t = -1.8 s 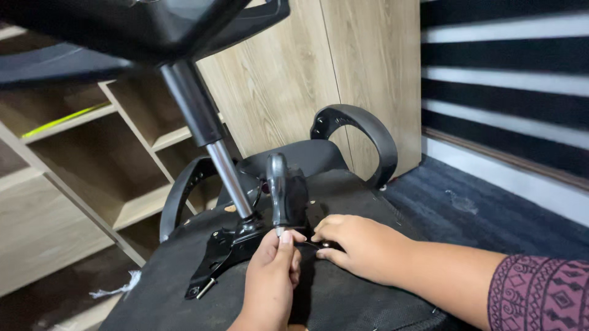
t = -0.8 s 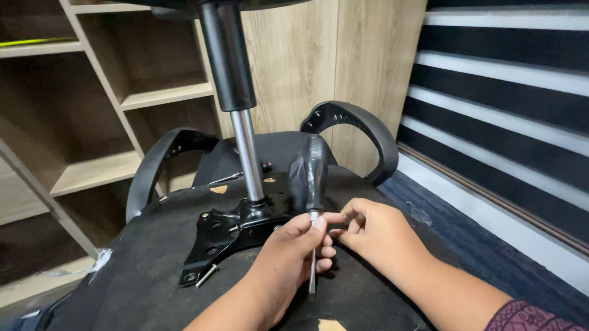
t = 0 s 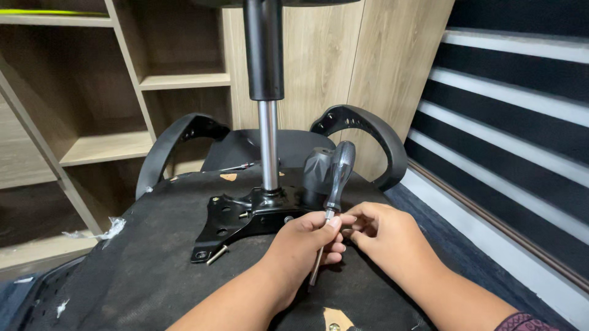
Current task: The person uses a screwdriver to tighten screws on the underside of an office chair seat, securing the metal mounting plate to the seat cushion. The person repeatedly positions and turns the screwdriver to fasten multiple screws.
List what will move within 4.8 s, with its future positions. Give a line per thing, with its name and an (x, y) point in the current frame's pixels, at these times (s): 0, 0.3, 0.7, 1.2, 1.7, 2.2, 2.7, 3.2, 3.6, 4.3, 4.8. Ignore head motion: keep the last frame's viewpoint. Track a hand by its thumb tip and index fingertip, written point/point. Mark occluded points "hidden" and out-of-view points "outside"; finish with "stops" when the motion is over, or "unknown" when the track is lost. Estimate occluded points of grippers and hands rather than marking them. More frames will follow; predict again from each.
black-handled screwdriver: (333, 202) (333, 202) (334, 203) (333, 202) (331, 201) (331, 201) (309, 177) (296, 183) (299, 184) (302, 185) (304, 184)
left hand: (337, 220)/(354, 223) (337, 221)/(352, 223) (337, 220)/(352, 224) (334, 220)/(349, 223) (333, 218)/(349, 222) (334, 217)/(349, 220) (321, 199)/(336, 187) (310, 202)/(324, 194) (313, 203)/(326, 195) stops

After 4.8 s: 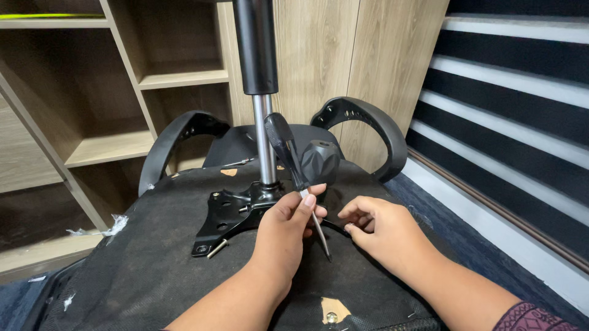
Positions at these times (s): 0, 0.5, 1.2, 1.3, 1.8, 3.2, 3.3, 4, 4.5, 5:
black-handled screwdriver: (299, 179) (311, 182) (368, 197) (368, 196) (395, 163) stops
left hand: (310, 198)/(324, 191) (325, 210)/(326, 191) (358, 255)/(359, 230) (356, 242)/(360, 219) (364, 227)/(354, 190) (358, 226)/(354, 219) (361, 230)/(351, 220) (360, 240)/(349, 220) (351, 233)/(356, 227) (336, 221)/(350, 215)
right hand: (345, 231)/(342, 217) (347, 208)/(341, 201) (351, 202)/(352, 204) (350, 198)/(351, 205) (377, 163)/(376, 177) (373, 171)/(377, 156) (372, 172)/(375, 158) stops

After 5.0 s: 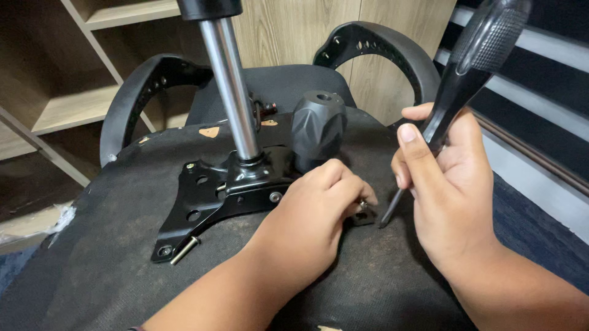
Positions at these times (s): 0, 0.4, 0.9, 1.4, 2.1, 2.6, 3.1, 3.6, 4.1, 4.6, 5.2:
black-handled screwdriver: (442, 120) (432, 121) (422, 131) (425, 123) (430, 124) (432, 121) (432, 121) (439, 121) (431, 130) (433, 129) (418, 127)
brass-coloured bolt: (364, 206) (290, 216) (204, 228) (222, 215) stops
left hand: (349, 208)/(369, 200) (263, 233)/(283, 218) (194, 227)/(200, 203) (160, 198)/(164, 188) outside/(341, 250) outside/(338, 250) (302, 256)/(306, 208) (335, 220)/(333, 207) (341, 209)/(334, 199) (340, 208)/(333, 199) (220, 247)/(226, 223)
right hand: (407, 134)/(410, 115) (397, 135)/(404, 117) (391, 136)/(397, 123) (404, 130)/(395, 124) (413, 126)/(397, 123) (412, 125)/(400, 124) (407, 121)/(404, 116) (411, 124)/(408, 110) (404, 124)/(404, 110) (406, 127)/(405, 114) (394, 125)/(391, 119)

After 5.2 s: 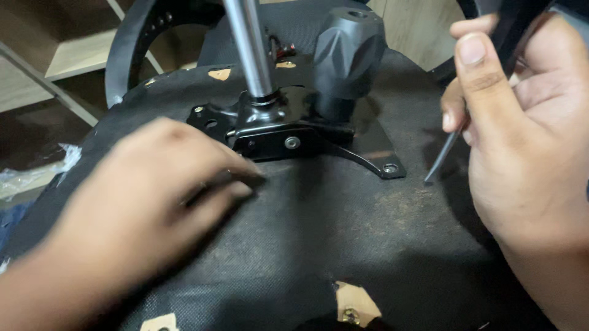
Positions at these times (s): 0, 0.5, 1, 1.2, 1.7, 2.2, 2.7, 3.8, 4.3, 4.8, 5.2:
black-handled screwdriver: (504, 51) (495, 57) (493, 55) (495, 54) (494, 57) (494, 55) (481, 60) (481, 57) (481, 57) (480, 50) (479, 40)
left hand: (234, 201)/(241, 176) (170, 223)/(174, 151) (198, 200)/(177, 133) (194, 198)/(177, 140) (192, 198)/(177, 136) (192, 199)/(179, 138) (201, 205)/(180, 136) (191, 223)/(177, 137) (191, 209)/(180, 140) (102, 178)/(118, 178) (17, 299)/(28, 253)
right hand: (470, 46)/(461, 44) (463, 52)/(454, 52) (456, 54)/(452, 54) (458, 57)/(453, 55) (454, 57)/(452, 47) (453, 64)/(450, 49) (441, 64)/(445, 57) (440, 66)/(443, 61) (440, 66)/(442, 57) (442, 69)/(441, 67) (459, 61)/(441, 75)

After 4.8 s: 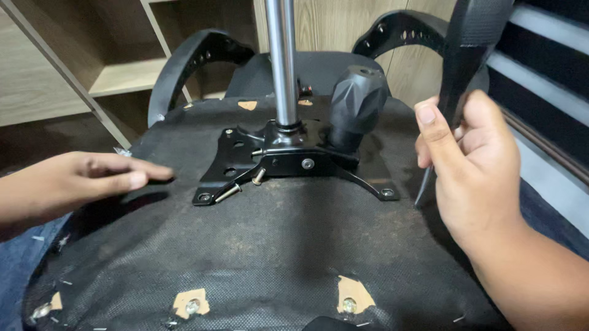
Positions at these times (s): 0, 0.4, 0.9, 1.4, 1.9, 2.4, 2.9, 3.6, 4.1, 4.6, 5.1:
black-handled screwdriver: (451, 103) (450, 96) (478, 102) outside (551, 172) (496, 184) (481, 187) (404, 181) (468, 185) (479, 189) (413, 180)
left hand: (142, 179)/(151, 181) (58, 275)/(71, 237) (97, 289)/(107, 253) outside/(330, 280) outside/(377, 305) (351, 310)/(360, 276) (356, 308)/(354, 296) (352, 310)/(337, 285) (352, 306)/(338, 285) (343, 295)/(329, 287) (352, 318)/(357, 305)
right hand: (424, 113)/(425, 112) (435, 109)/(425, 118) (453, 113)/(445, 124) (561, 162)/(534, 158) (531, 193)/(483, 178) (483, 194)/(438, 191) (464, 203)/(423, 192) (393, 229)/(363, 143) (423, 232)/outside (515, 87)/outside (373, 74)/outside

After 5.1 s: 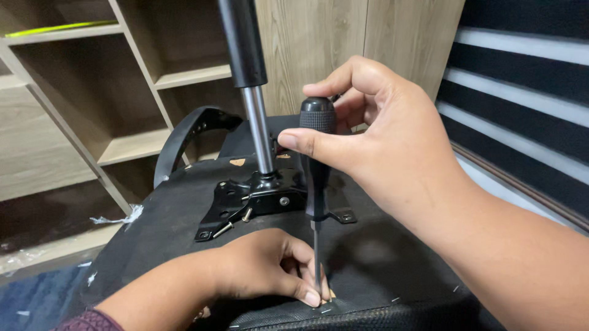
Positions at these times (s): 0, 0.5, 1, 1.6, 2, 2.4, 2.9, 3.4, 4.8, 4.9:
black-handled screwdriver: (317, 191) (327, 193) (308, 193) (312, 189) (308, 190) (305, 189) (313, 191) (306, 194) (290, 197) (287, 199)
left hand: (314, 303)/(320, 297) (309, 278)/(321, 273) (311, 297)/(328, 288) (316, 302)/(323, 285) (321, 299)/(317, 285) (320, 296)/(321, 283) (314, 300)/(318, 289) (320, 299)/(318, 288) (321, 305)/(318, 290) (320, 305)/(318, 292)
right hand: (287, 144)/(308, 105) (317, 131)/(328, 100) (302, 135)/(297, 92) (305, 165)/(325, 84) (304, 157)/(313, 85) (292, 148)/(307, 90) (298, 146)/(325, 95) (298, 131)/(305, 105) (273, 154)/(274, 99) (266, 154)/(272, 97)

